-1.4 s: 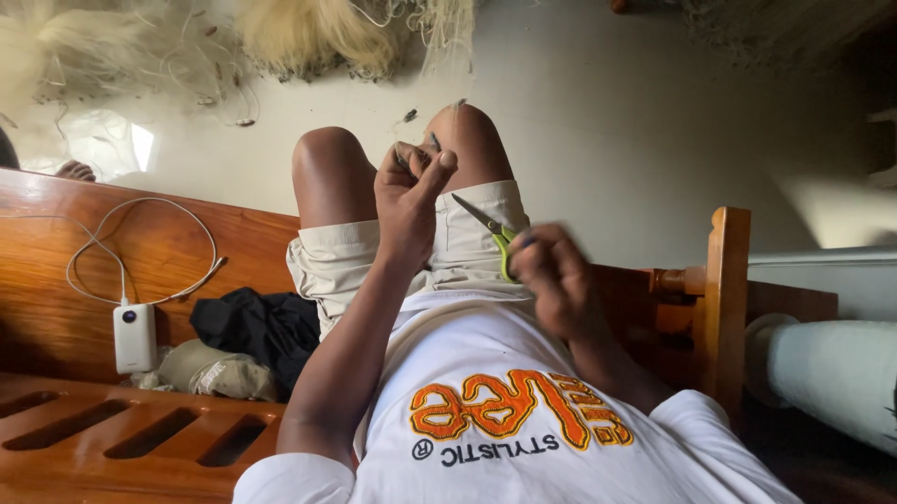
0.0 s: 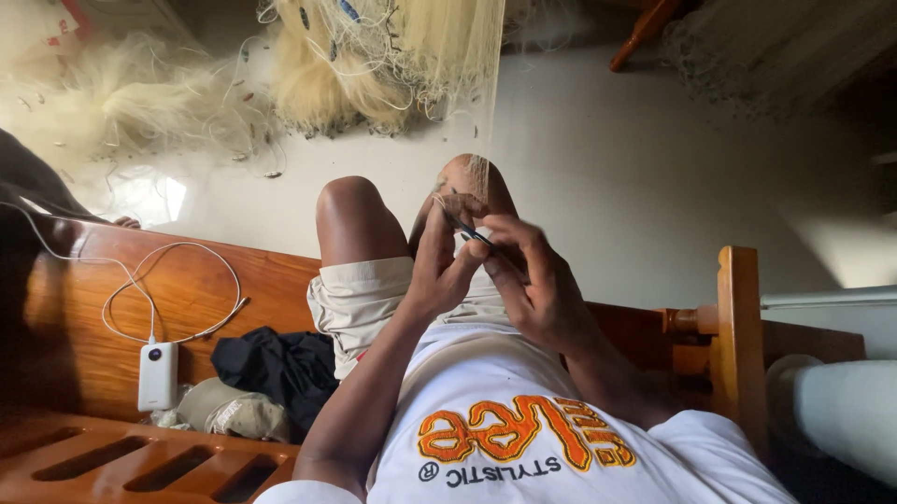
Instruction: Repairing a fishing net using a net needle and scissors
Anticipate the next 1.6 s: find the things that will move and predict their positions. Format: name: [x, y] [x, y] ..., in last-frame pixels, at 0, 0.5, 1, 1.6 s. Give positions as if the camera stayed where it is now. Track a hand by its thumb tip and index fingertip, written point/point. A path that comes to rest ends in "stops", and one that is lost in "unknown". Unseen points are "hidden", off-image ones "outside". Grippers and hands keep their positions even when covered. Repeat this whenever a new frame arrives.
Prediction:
blue net needle: [475, 235] [465, 223] [463, 223] [452, 235]
pale nylon fishing net: [462, 77] [464, 79] [473, 88] [443, 77]
left hand: [481, 249]/[472, 227] [458, 214]/[481, 203] [469, 229]/[471, 211] [395, 195]/[414, 201]
right hand: [491, 257]/[485, 218] [479, 247]/[485, 203] [492, 246]/[475, 212] [524, 278]/[523, 255]

